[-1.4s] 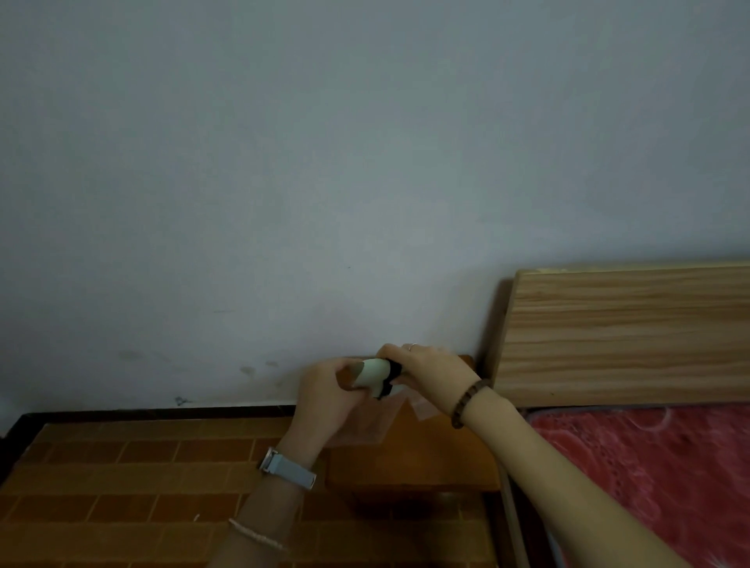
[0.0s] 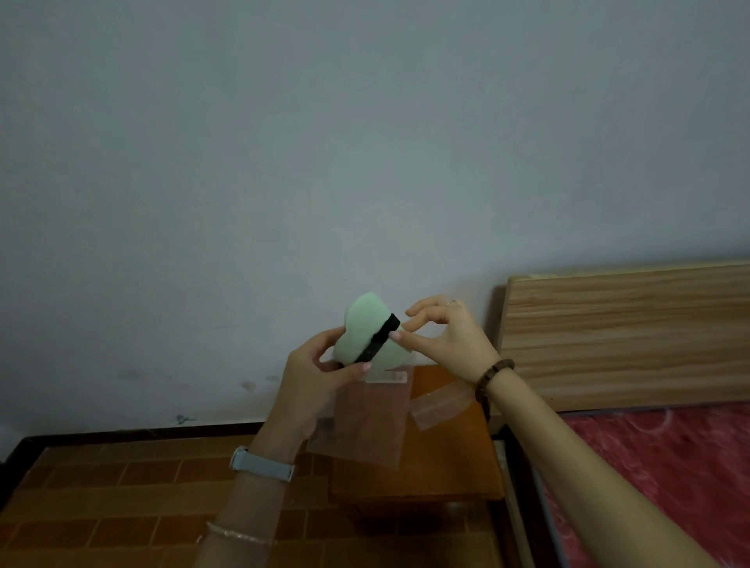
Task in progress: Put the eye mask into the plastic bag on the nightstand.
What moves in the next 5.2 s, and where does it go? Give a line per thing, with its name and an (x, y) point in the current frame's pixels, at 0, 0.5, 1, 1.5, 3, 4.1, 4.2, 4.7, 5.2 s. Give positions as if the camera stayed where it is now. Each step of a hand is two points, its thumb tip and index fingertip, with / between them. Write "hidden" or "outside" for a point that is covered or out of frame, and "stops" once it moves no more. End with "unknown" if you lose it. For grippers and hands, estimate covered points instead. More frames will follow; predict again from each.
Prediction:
pale green eye mask with black strap: (373, 335) (373, 331) (383, 357) (382, 373) (399, 388) (400, 390) (399, 392) (406, 398) (399, 400)
clear plastic bag: (363, 415) (375, 417) (371, 416) (373, 403) (400, 379) (400, 384) (399, 386) (409, 400) (401, 396)
left hand: (367, 369)/(353, 331) (375, 355)/(362, 326) (383, 361)/(369, 327) (378, 352)/(363, 315) (368, 338)/(342, 319) (358, 345)/(361, 339) (357, 346)/(360, 337) (353, 346)/(361, 363) (392, 375)/(378, 344)
right hand: (392, 333)/(402, 335) (398, 318)/(394, 304) (393, 331)/(393, 319) (386, 355)/(386, 347) (397, 325)/(403, 319) (424, 335)/(418, 325) (424, 339)/(415, 328) (437, 347)/(437, 355) (434, 340)/(428, 345)

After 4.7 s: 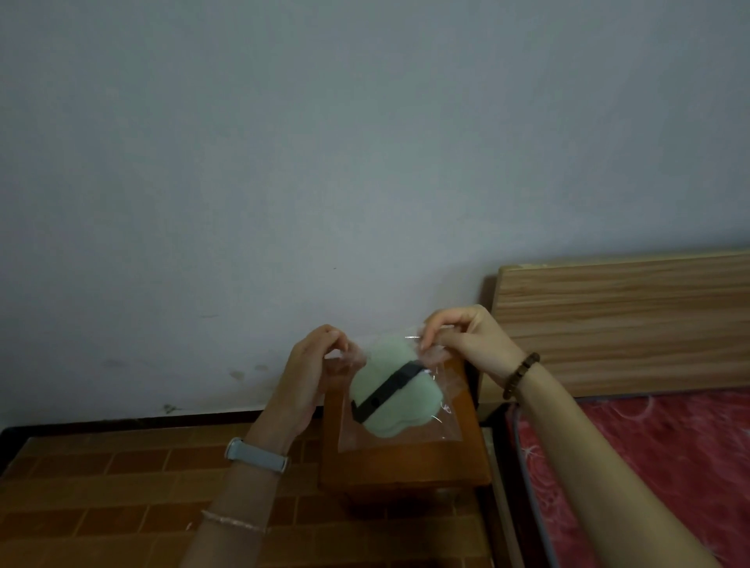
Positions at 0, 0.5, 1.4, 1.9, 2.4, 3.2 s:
pale green eye mask with black strap: (395, 390) (387, 392) (389, 380) (392, 405) (410, 395) (427, 369)
clear plastic bag: (397, 392) (389, 389) (388, 388) (391, 412) (410, 397) (427, 372)
left hand: (341, 337)/(349, 355) (380, 367)/(366, 335) (351, 389)/(346, 372) (386, 424)/(384, 423) (397, 409)/(392, 402) (415, 378)/(412, 373)
right hand: (427, 338)/(426, 347) (424, 331)/(417, 336) (400, 385)/(416, 364) (401, 415)/(408, 399) (425, 407)/(431, 394) (443, 378)/(447, 371)

